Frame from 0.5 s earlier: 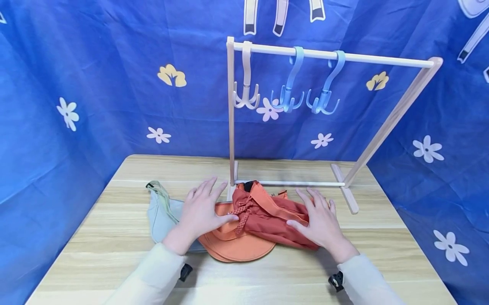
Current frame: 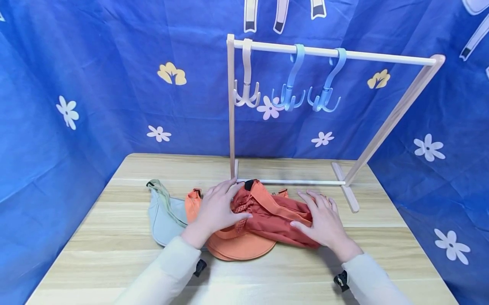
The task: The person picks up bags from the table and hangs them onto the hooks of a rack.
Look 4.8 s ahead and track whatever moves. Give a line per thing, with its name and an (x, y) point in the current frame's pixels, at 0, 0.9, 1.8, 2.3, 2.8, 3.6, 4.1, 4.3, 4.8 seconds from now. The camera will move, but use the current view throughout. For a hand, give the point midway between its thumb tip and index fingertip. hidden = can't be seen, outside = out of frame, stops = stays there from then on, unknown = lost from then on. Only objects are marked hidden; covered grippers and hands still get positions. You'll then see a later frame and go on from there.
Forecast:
dark red waist bag with orange strap: (276, 220) (276, 220) (278, 224) (280, 224) (281, 223) (285, 222) (287, 222) stops
left hand: (235, 199) (260, 202) (273, 207) (271, 207) (270, 205) (269, 189) (270, 180) (272, 176) (277, 162)
right hand: (282, 209) (285, 212) (286, 215) (288, 215) (290, 211) (292, 192) (297, 182) (301, 178) (310, 165)

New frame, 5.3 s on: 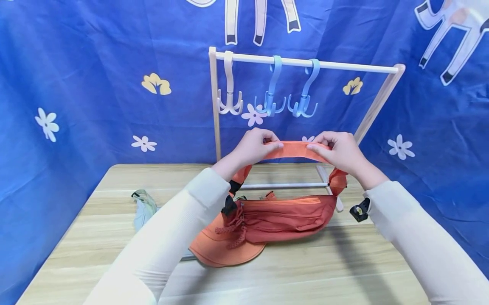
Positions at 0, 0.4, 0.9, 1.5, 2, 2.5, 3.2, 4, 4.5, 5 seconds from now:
dark red waist bag with orange strap: (283, 218) (293, 206) (300, 195) (300, 187) (299, 186) (299, 188) (298, 193) stops
left hand: (269, 146) (276, 133) (280, 114) (276, 98) (277, 101) (280, 107) (277, 121) (266, 136) (245, 154) (224, 177)
right hand: (299, 148) (306, 133) (308, 111) (303, 93) (301, 95) (303, 102) (309, 111) (312, 130) (293, 149) (271, 171)

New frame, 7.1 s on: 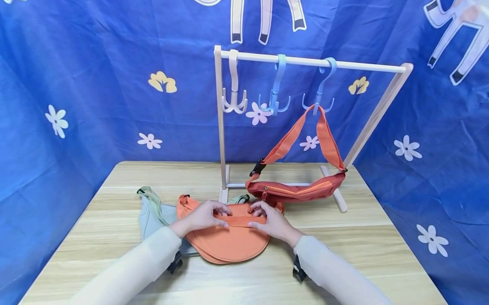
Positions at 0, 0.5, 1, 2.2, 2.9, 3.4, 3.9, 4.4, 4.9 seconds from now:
orange crescent bag: (228, 235) (227, 235) (225, 240) (222, 252) (221, 259) (221, 258) (239, 238) (257, 211) (265, 197)
left hand: (217, 221) (212, 224) (211, 224) (200, 207) (198, 191) (207, 172) (218, 150) (231, 130) (241, 109)
right hand: (237, 217) (239, 227) (239, 226) (228, 216) (228, 200) (237, 179) (250, 154) (262, 130) (270, 109)

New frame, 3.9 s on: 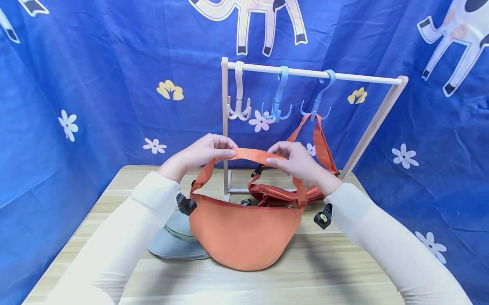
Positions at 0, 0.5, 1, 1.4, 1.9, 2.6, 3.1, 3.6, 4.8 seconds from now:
orange crescent bag: (245, 234) (261, 210) (268, 198) (272, 195) (271, 195) (272, 202) stops
left hand: (223, 155) (236, 135) (246, 116) (250, 107) (250, 105) (254, 114) (259, 119) (251, 125) (201, 165)
right hand: (254, 159) (265, 136) (273, 116) (275, 104) (273, 101) (276, 112) (282, 117) (285, 124) (254, 158)

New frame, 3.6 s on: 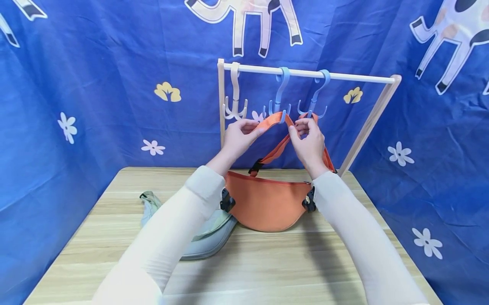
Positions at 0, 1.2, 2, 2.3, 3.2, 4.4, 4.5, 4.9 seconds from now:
gray-green crescent bag: (208, 236) (208, 236) (208, 236) (208, 236) (208, 236) (183, 233) (182, 234) (177, 241)
left hand: (248, 125) (199, 166) (176, 192) (173, 206) (170, 224) (163, 235) (161, 235) (154, 235)
right hand: (281, 124) (252, 157) (215, 194) (201, 208) (186, 227) (183, 239) (181, 240) (174, 241)

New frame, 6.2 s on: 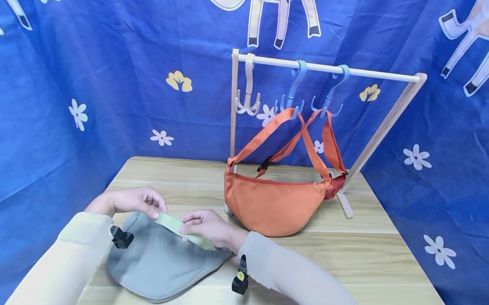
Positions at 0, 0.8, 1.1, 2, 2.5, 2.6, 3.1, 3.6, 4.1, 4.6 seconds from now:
gray-green crescent bag: (163, 262) (163, 269) (178, 267) (217, 240) (230, 218) (235, 213) (242, 204) (244, 203) (243, 212) (244, 216)
left hand: (146, 218) (170, 209) (179, 200) (206, 153) (218, 129) (221, 124) (228, 99) (233, 95) (235, 104) (234, 113)
right hand: (164, 228) (189, 210) (200, 199) (226, 153) (240, 128) (243, 122) (250, 96) (253, 93) (253, 104) (256, 114)

